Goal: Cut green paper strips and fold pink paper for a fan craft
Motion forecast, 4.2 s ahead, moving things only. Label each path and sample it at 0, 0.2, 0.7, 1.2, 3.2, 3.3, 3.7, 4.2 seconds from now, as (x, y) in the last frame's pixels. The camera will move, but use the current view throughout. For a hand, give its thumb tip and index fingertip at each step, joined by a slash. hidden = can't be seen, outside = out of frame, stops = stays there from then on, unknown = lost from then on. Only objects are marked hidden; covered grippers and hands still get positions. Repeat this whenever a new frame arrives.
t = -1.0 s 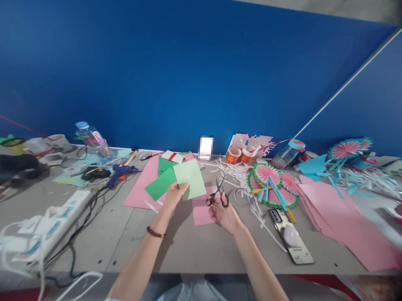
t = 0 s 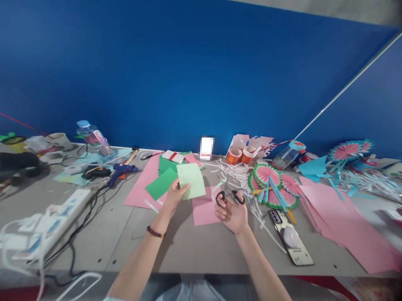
light green paper sheet: (192, 181) (193, 181) (191, 181) (190, 180) (196, 188) (189, 181) (205, 196) (204, 201)
black-handled scissors: (229, 191) (231, 197) (232, 189) (217, 197) (222, 198) (229, 194) (234, 191) (233, 191)
left hand: (191, 184)/(188, 177) (191, 184)/(190, 178) (190, 184)/(188, 178) (189, 182)/(187, 176) (192, 191)/(196, 189) (189, 188)/(191, 185) (203, 196)/(204, 195) (199, 197)/(201, 198)
right hand: (239, 190)/(223, 199) (243, 194)/(226, 209) (241, 190)/(228, 191) (223, 192)/(216, 208) (232, 197)/(219, 216) (239, 194)/(225, 207) (241, 192)/(229, 199) (240, 191)/(227, 199)

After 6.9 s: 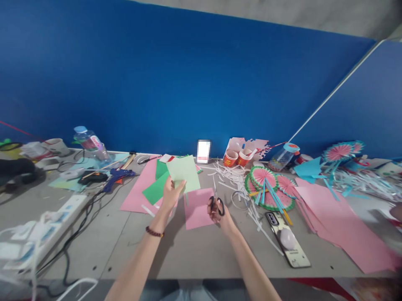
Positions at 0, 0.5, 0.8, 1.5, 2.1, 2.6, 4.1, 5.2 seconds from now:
light green paper sheet: (184, 174) (183, 177) (186, 179) (123, 180) (202, 195) (185, 179) stops
black-handled scissors: (215, 199) (208, 205) (208, 208) (212, 202) (229, 194) (207, 205) stops
left hand: (185, 181)/(180, 175) (185, 185)/(180, 179) (188, 187)/(184, 179) (128, 181)/(112, 182) (198, 195)/(197, 188) (186, 185)/(184, 183) stops
right hand: (217, 200)/(208, 206) (208, 205)/(202, 211) (205, 207)/(203, 213) (211, 203)/(206, 208) (229, 193)/(220, 199) (207, 205)/(203, 211) (202, 207)/(201, 214) (202, 207)/(201, 214)

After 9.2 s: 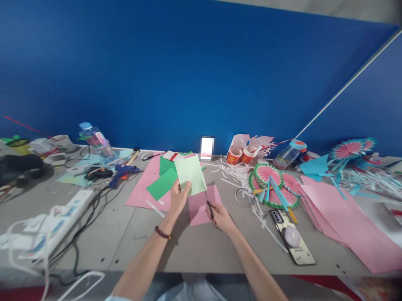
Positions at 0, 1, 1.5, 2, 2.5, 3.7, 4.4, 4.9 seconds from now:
light green paper sheet: (190, 176) (190, 175) (190, 175) (190, 175) (191, 176) (198, 180) stops

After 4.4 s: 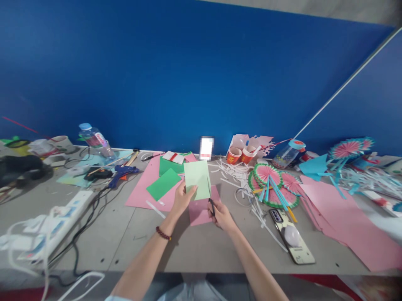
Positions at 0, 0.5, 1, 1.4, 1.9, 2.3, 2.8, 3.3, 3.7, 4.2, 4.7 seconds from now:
light green paper sheet: (197, 181) (197, 181) (197, 181) (197, 181) (197, 181) (198, 182) (199, 183) (201, 184) (202, 187) stops
left hand: (197, 186)/(195, 180) (197, 186)/(195, 180) (196, 186)/(195, 180) (197, 186)/(195, 180) (196, 186)/(195, 181) (198, 187)/(196, 182) (199, 189)/(197, 183) (199, 191)/(198, 183) (202, 193)/(201, 186) stops

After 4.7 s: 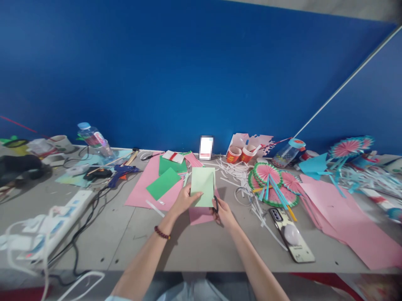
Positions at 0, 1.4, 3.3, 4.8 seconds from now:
light green paper sheet: (202, 187) (202, 187) (205, 193) (191, 180)
black-handled scissors: (215, 197) (214, 196) hidden (217, 189)
left hand: (202, 192)/(201, 186) (203, 193)/(201, 185) (206, 198)/(204, 192) (191, 184)/(190, 181)

